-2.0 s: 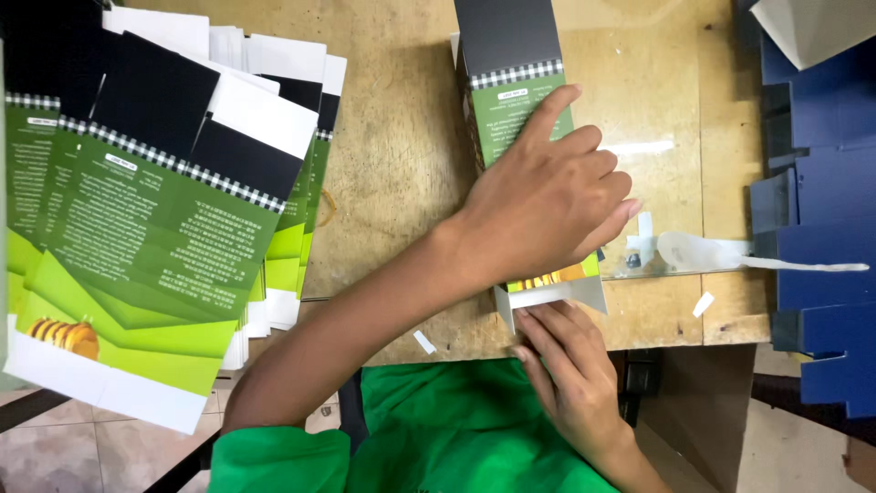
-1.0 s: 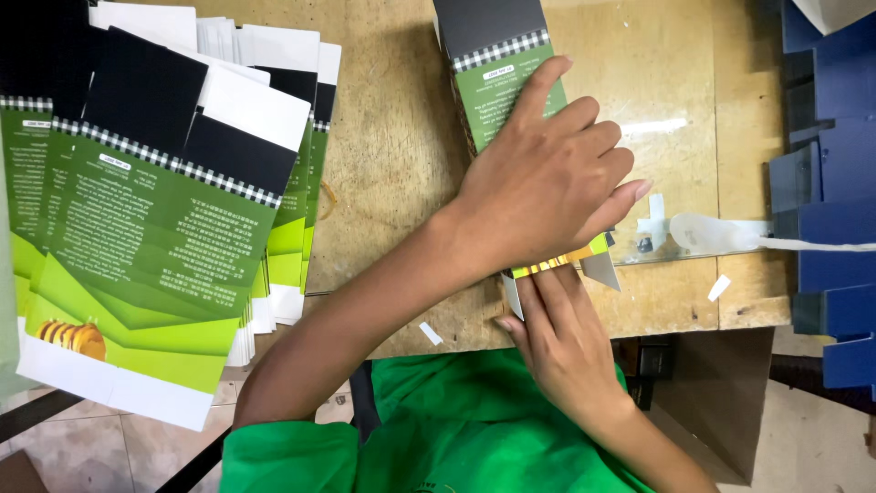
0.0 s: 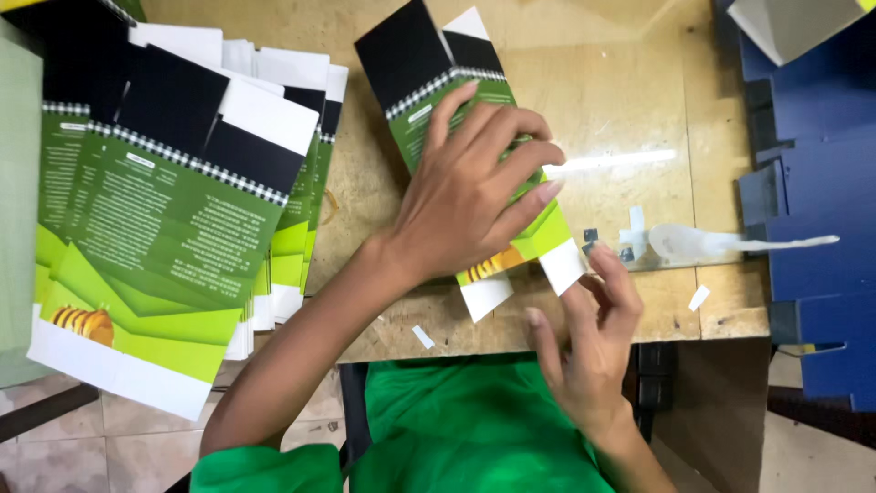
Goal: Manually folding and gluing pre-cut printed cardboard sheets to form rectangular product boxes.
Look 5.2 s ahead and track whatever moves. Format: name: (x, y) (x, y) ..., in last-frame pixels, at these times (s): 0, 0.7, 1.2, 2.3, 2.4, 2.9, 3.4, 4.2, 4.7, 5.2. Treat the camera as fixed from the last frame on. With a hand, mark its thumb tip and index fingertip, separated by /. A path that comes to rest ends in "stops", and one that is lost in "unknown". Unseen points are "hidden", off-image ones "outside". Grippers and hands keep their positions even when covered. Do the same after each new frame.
green honey carton with black flaps: (472, 171) (461, 128) (426, 121) (424, 105) (424, 104) (417, 103) (421, 120) (459, 151) (439, 146) (463, 126)
white glue bottle with long nozzle: (691, 244) (691, 244) (706, 267) (624, 276) (625, 275) (733, 264) (669, 238) stops
left hand: (559, 182)/(554, 162) (595, 304)/(616, 176) (495, 200)/(513, 145) (496, 171)/(536, 155) (497, 170)/(535, 157) (505, 182)/(504, 169) (487, 226)/(511, 202) (510, 258)/(542, 237) (473, 244)/(513, 219) (528, 210)/(559, 184)
right hand: (537, 307)/(560, 271) (677, 264)/(803, 232) (692, 270)/(711, 222) (605, 248)/(631, 252) (605, 248)/(630, 252) (723, 261)/(749, 248) (699, 304)/(738, 302) (489, 293)/(494, 290) (461, 339)/(489, 273) (434, 295)/(479, 241)

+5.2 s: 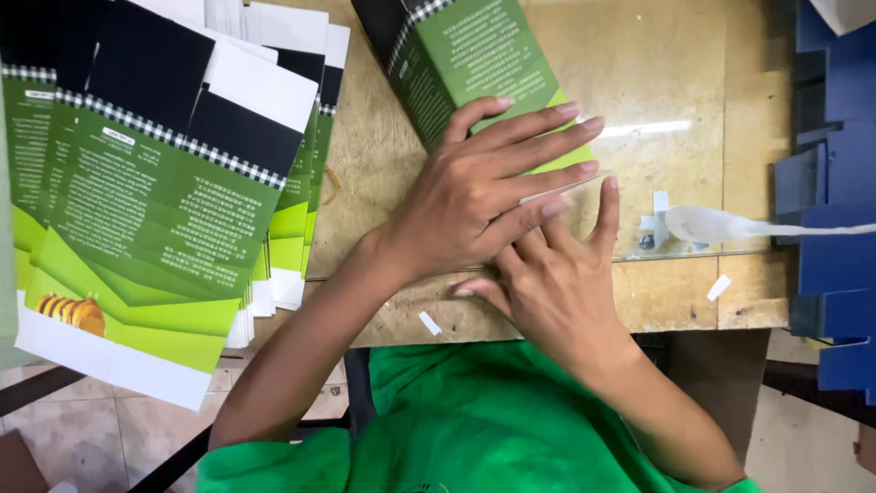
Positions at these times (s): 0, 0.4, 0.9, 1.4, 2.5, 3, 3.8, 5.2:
green honey carton with black flaps: (490, 96) (446, 112) (491, 121) (499, 124) (493, 116) (491, 115) (493, 123) (500, 132)
white glue bottle with long nozzle: (708, 225) (708, 225) (708, 225) (708, 225) (693, 292) (705, 295) (724, 220) (726, 224)
left hand: (564, 197)/(599, 167) (511, 235)/(549, 199) (581, 266)/(578, 245) (589, 163)/(616, 140) (579, 154)/(596, 141) (577, 156)/(593, 139) (582, 182)/(589, 168) (580, 178)/(577, 173)
right hand: (449, 282)/(498, 223) (460, 273)/(492, 231) (542, 256)/(551, 250) (626, 326)/(623, 278) (691, 267)/(716, 267) (705, 271)/(726, 272) (759, 233)/(807, 233) (507, 321)/(530, 260)

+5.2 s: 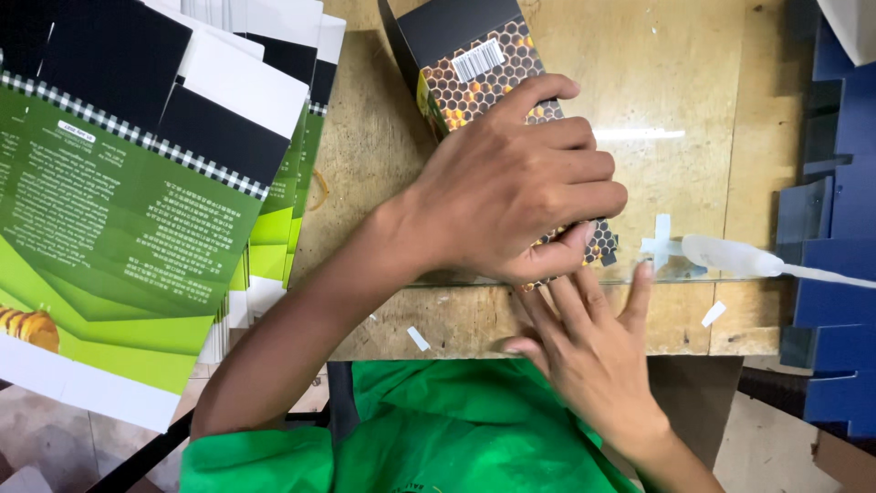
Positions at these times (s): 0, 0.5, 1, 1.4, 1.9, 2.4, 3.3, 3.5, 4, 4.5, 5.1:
green honey carton with black flaps: (504, 148) (475, 160) (456, 165) (532, 139) (479, 179) (589, 140) (544, 219) (533, 229) (548, 200) (536, 231) (544, 244)
left hand: (590, 212)/(586, 205) (556, 233)/(563, 226) (540, 249)/(556, 236) (636, 212)/(639, 192) (473, 170)/(365, 79) (484, 235)/outside (487, 360)/(582, 265) (482, 353)/(578, 220) (533, 304)/(500, 264) (523, 293)/(503, 113) (570, 353)/(519, 229)
right hand: (498, 342)/(525, 279) (477, 324)/(529, 274) (472, 322)/(531, 291) (547, 354)/(545, 307) (559, 270)/(542, 177) (529, 288)/(775, 60) (551, 298)/(605, 272) (535, 299)/(554, 246) (656, 302)/(595, 241) (586, 264)/(665, 91) (570, 348)/(606, 176)

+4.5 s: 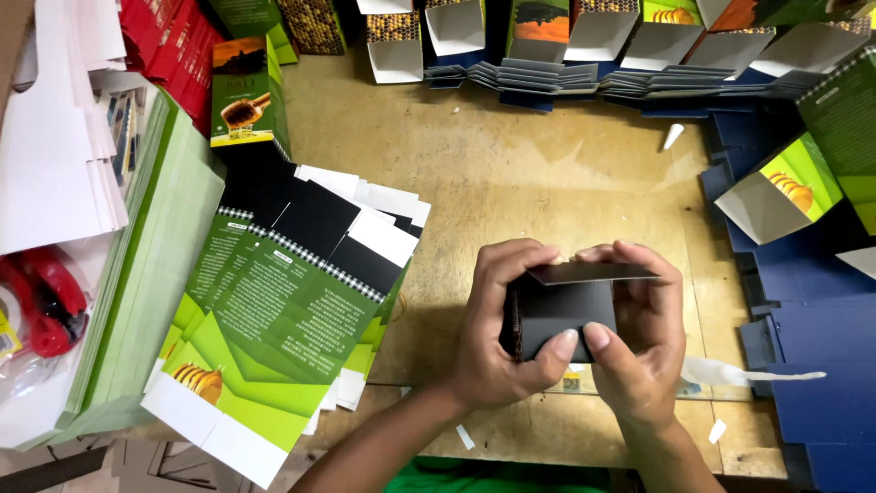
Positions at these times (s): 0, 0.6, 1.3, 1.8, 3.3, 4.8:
green honey carton with black flaps: (568, 312) (572, 318) (440, 314) (395, 338) (536, 291) (539, 301)
white glue bottle with long nozzle: (709, 371) (709, 371) (709, 371) (709, 371) (709, 371) (793, 395)
left hand: (565, 336)/(551, 256) (592, 373)/(560, 307) (300, 330)/(343, 275) (287, 388)/(292, 312) (545, 339)/(526, 286) (535, 324)/(525, 257)
right hand: (595, 331)/(622, 252) (592, 382)/(600, 289) (556, 418)/(578, 342) outside/(516, 408) (760, 443)/(800, 435) (829, 399)/(818, 411)

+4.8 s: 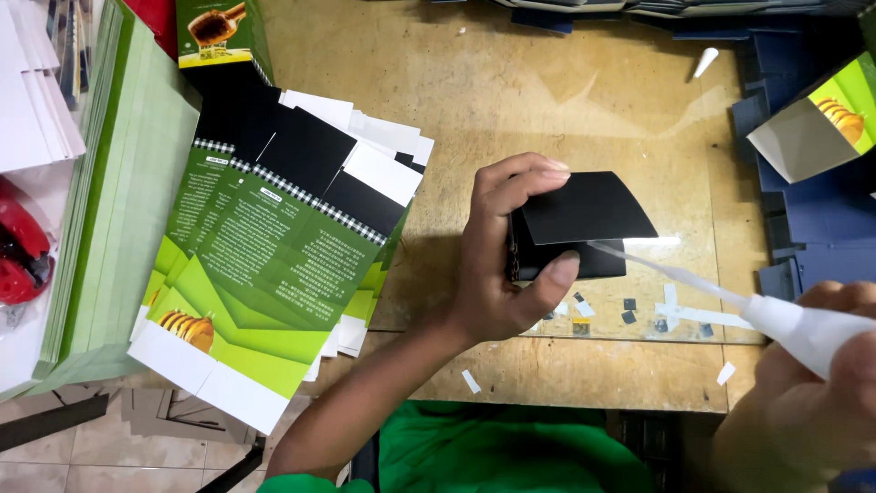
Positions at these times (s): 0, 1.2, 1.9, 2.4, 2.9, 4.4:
white glue bottle with long nozzle: (819, 336) (814, 320) (731, 237) (710, 234) (681, 241) (681, 247)
left hand: (568, 257)/(556, 179) (563, 254)/(555, 193) (571, 259)/(557, 197) (570, 260)/(558, 198) (574, 261)/(559, 198) (585, 297)/(560, 209)
right hand: (866, 338)/(848, 351) (864, 325)/(851, 307) (701, 239)/(732, 191) (709, 240)/(715, 217) (660, 244)/(691, 227) (613, 301)/(604, 211)

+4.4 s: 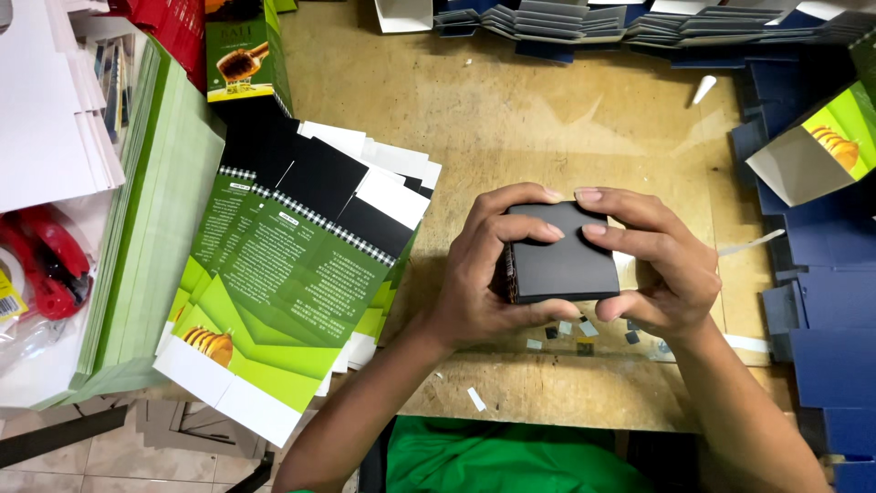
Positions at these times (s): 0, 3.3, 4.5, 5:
green honey carton with black flaps: (287, 288) (287, 329) (528, 260) (537, 251)
left hand: (575, 315)/(551, 232) (307, 442)/(251, 294) (484, 197)/(499, 191) (531, 206)/(526, 151)
right hand: (603, 318)/(595, 234) (812, 363)/(793, 304) (634, 286)/(604, 228) (564, 271)/(530, 270)

